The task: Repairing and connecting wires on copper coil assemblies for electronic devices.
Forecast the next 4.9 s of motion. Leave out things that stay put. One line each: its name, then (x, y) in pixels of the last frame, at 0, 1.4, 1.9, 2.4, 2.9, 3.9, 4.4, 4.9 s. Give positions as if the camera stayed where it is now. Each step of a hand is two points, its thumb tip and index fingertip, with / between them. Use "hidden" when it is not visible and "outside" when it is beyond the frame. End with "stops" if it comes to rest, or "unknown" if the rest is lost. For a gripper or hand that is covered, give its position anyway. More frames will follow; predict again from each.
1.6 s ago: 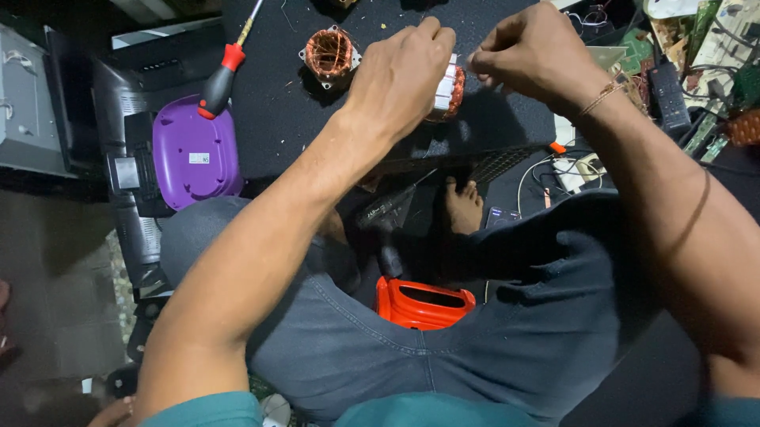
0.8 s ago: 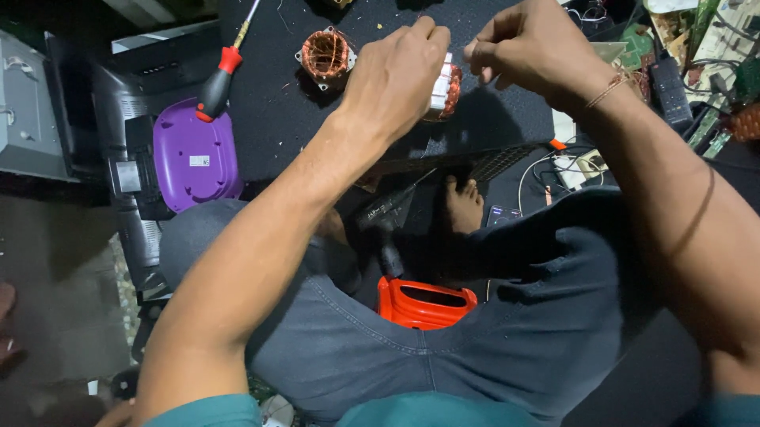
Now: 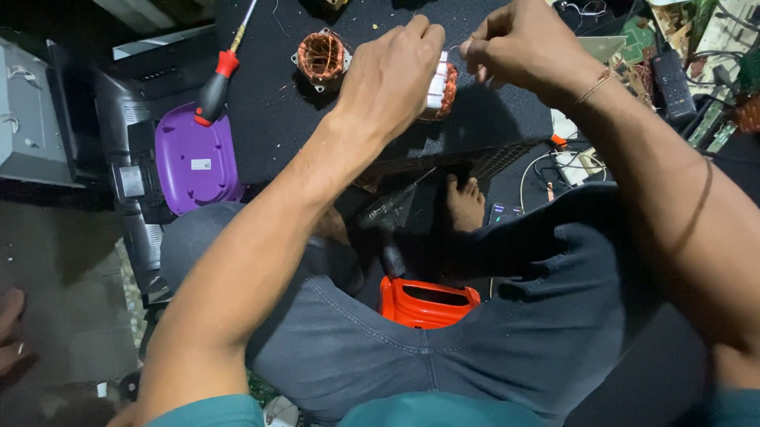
left hand: (405, 59)/(424, 56) (407, 62)/(428, 52) (420, 65)/(431, 53) (424, 66)/(427, 53) (413, 59)/(423, 59) (418, 60)/(431, 56) (442, 66)/(437, 57) (422, 62)/(438, 60)
right hand: (461, 47)/(471, 68) (456, 91)/(457, 67) (441, 113)/(469, 85) (441, 107)/(448, 79) (446, 93)/(452, 93) (496, 50)/(478, 56) (476, 33)/(479, 45) (477, 69)/(475, 62)

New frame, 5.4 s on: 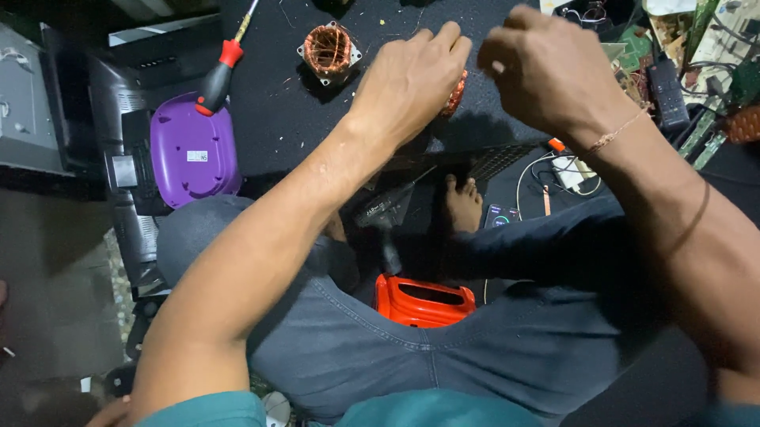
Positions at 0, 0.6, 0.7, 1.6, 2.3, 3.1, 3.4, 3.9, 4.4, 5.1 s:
left hand: (438, 61)/(448, 62) (432, 53)/(441, 56) (447, 49)/(439, 58) (452, 59)/(447, 49) stops
right hand: (489, 58)/(487, 65) (494, 58)/(488, 60) (480, 60)/(483, 57) (457, 46)/(458, 52) (458, 51)/(463, 59) (463, 47)/(465, 51) (462, 43)/(464, 49) (456, 59)/(462, 63) (462, 65)/(470, 72) (451, 89)/(458, 71)

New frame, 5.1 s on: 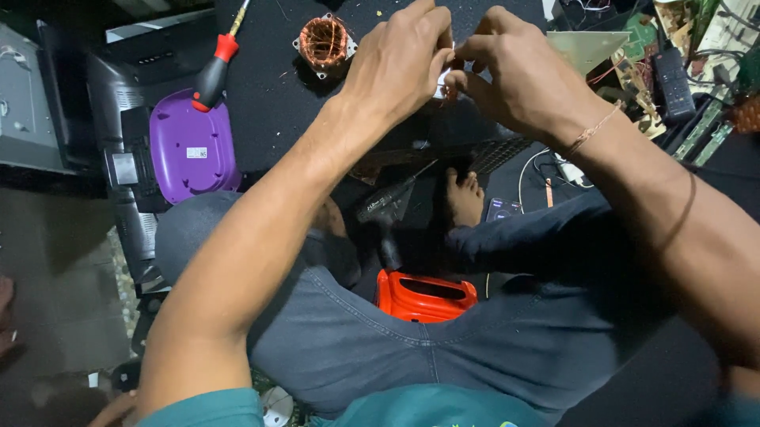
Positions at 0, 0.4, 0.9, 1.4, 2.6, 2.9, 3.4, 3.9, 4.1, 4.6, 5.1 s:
left hand: (452, 49)/(438, 46) (452, 49)/(438, 42) (449, 59)/(441, 47) (453, 53)/(440, 46) (454, 54)/(440, 53) (452, 55)/(438, 54) (451, 54)/(437, 52) (450, 53)/(437, 52) (450, 54)/(436, 51) (443, 53)/(434, 53) (451, 55)/(455, 51)
right hand: (451, 80)/(457, 61) (479, 31)/(481, 55) (493, 8)/(486, 17) (478, 27)/(479, 28) (470, 34)/(470, 41) (459, 37)/(462, 45) (455, 38)/(460, 46) (460, 32)/(464, 44) (461, 33)/(464, 47) (464, 48)/(461, 58) (463, 67)/(463, 64)

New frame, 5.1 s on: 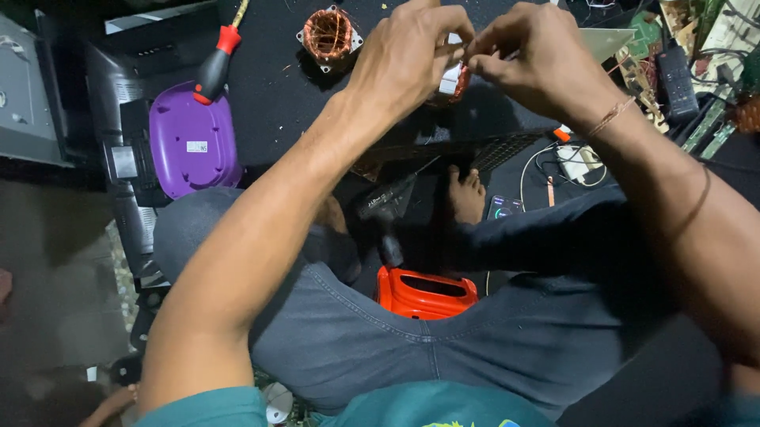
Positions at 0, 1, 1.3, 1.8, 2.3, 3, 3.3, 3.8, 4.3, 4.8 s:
left hand: (460, 49)/(465, 45) (460, 55)/(454, 44) (454, 53)/(453, 53) (474, 53)/(461, 49) (464, 49)/(455, 43) (460, 43)/(448, 48) stops
right hand: (472, 62)/(472, 58) (472, 76)/(470, 77) (497, 29)/(501, 48) (497, 1)/(500, 25) (483, 23)/(492, 36) (484, 38)/(477, 36) (482, 30)/(478, 28) (466, 27)/(469, 34) (465, 38)/(467, 41) (466, 41)/(469, 42)

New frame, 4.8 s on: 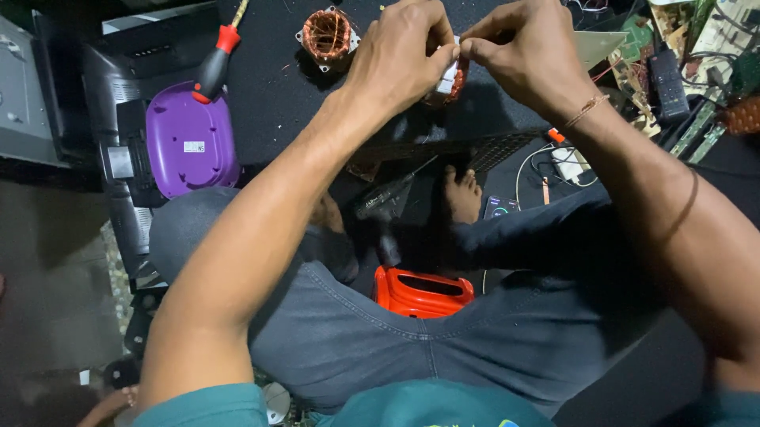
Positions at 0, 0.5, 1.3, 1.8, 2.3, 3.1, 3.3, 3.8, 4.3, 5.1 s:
left hand: (460, 44)/(442, 47) (452, 45)/(439, 47) (449, 42)/(438, 43) (450, 44)/(448, 36) (450, 44)/(448, 40) (450, 40)/(446, 39) (447, 38)/(443, 37) (451, 43)/(444, 38) (451, 43)/(444, 43) (402, 1)/(415, 3)
right hand: (461, 41)/(464, 42) (450, 76)/(459, 50) (455, 53)/(452, 42) (452, 58)/(455, 45) (439, 69)/(454, 55) (442, 48)/(460, 51) (446, 51)/(450, 47) (473, 44)/(483, 49) (474, 47)/(479, 50) (435, 74)/(448, 47)

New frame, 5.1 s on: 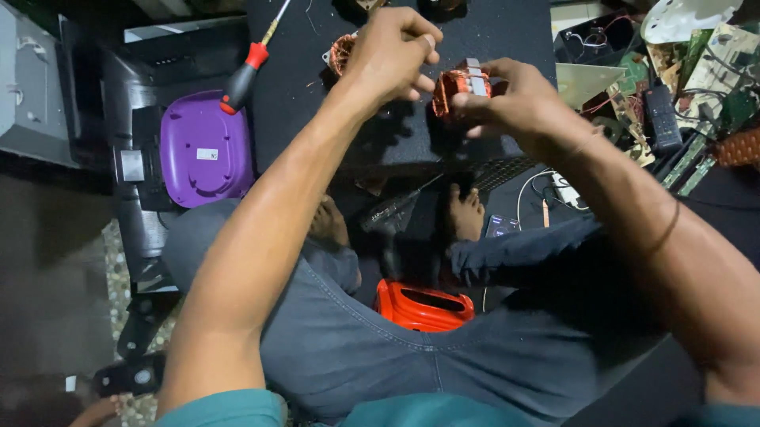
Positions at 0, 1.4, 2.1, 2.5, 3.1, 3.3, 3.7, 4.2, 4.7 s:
reddish copper coil stator with silver core: (463, 94) (421, 20) outside outside outside outside (405, 5) stops
left hand: (426, 36)/(436, 38) (422, 13)/outside (352, 33)/(320, 29) (375, 63)/(349, 41) (395, 5)/outside outside (398, 59)/(385, 40) (395, 92)/(377, 78) (392, 74)/(358, 75)
right hand: (453, 102)/(464, 78) (405, 194)/(415, 156) (379, 218)/(385, 181) (350, 193)/(347, 163) (352, 160)/(364, 132) (371, 158)/(384, 130) (356, 188)/(367, 156) (389, 188)/(390, 153) (418, 172)/(424, 134)

